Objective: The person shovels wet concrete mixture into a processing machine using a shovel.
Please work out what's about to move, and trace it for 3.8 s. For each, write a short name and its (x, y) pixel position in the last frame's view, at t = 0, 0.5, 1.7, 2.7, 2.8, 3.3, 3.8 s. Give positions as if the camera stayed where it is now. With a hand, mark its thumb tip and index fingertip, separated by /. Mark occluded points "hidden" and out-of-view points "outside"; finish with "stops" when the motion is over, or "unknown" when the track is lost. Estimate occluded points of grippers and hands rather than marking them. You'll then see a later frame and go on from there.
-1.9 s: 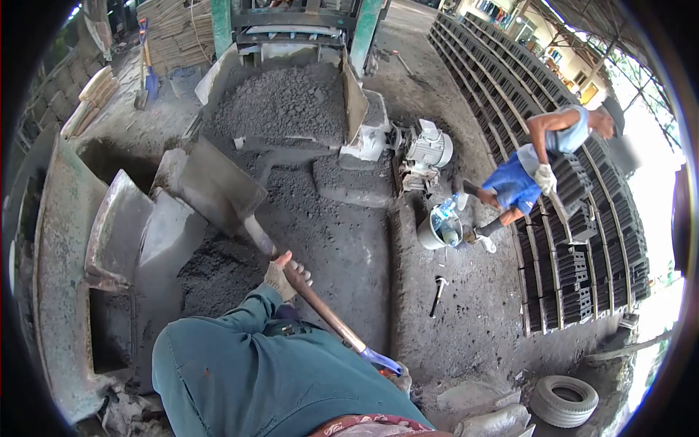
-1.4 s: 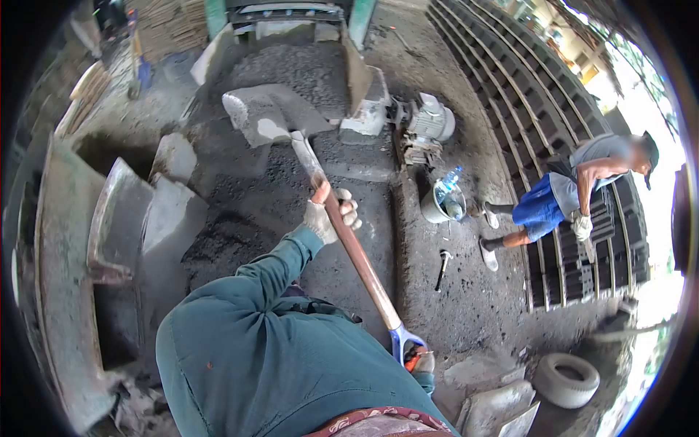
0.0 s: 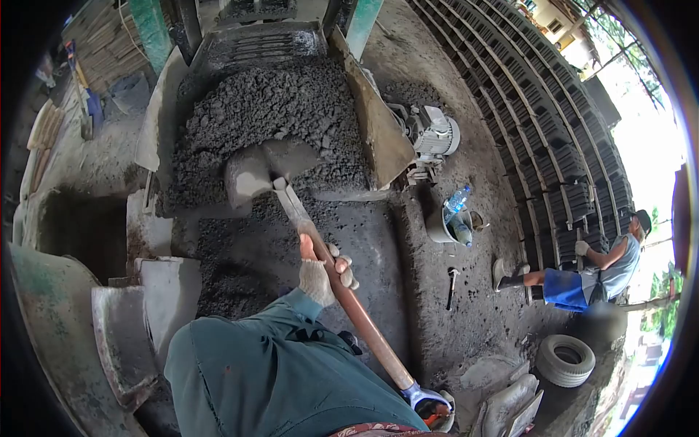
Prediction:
wooden shovel with blue D-handle and orange grip: (325, 262) (297, 193) (354, 222) (405, 327) (401, 318) (418, 299) (272, 300)
left hand: (297, 237)/(332, 252) (269, 117)/(284, 134) (350, 172)/(345, 175) (421, 316)/(415, 321) (413, 294)/(407, 300) (390, 262)/(423, 281) (216, 239)/(292, 241)
right hand: (448, 395)/(442, 388) (413, 354)/(418, 328) (425, 364)/(424, 358) outside/(471, 436) (467, 433)/(465, 427) (564, 415)/(577, 402) unknown

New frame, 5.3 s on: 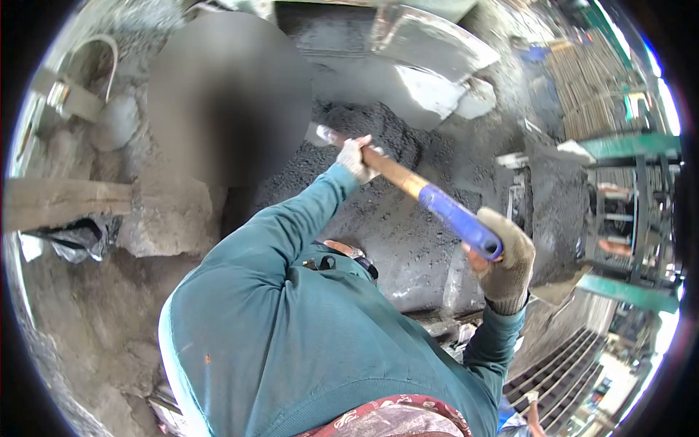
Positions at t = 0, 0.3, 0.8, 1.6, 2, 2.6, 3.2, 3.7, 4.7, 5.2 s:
wooden shovel with blue D-handle and orange grip: (377, 162) (319, 76) (316, 135) (286, 209) (262, 239) (264, 210) (329, 210) (518, 175) (257, 238) (263, 196)
left hand: (370, 136)/(369, 143) (359, 61)/(366, 66) (345, 138)/(347, 145) (202, 269)/(219, 268) (219, 319)/(226, 316) (223, 277)/(231, 283) (237, 265)/(245, 278) (414, 216)/(400, 190) (227, 322)/(236, 318) (219, 274)/(230, 280)
right hand: (464, 247)/(486, 216) (401, 99)/(397, 57) (341, 177)/(333, 152) (320, 159)/(318, 163) (272, 214)/(274, 214) (260, 209)/(263, 209) (326, 201)/(329, 199) (535, 168)/(527, 163) (250, 243)/(251, 246) (259, 195)/(261, 196)

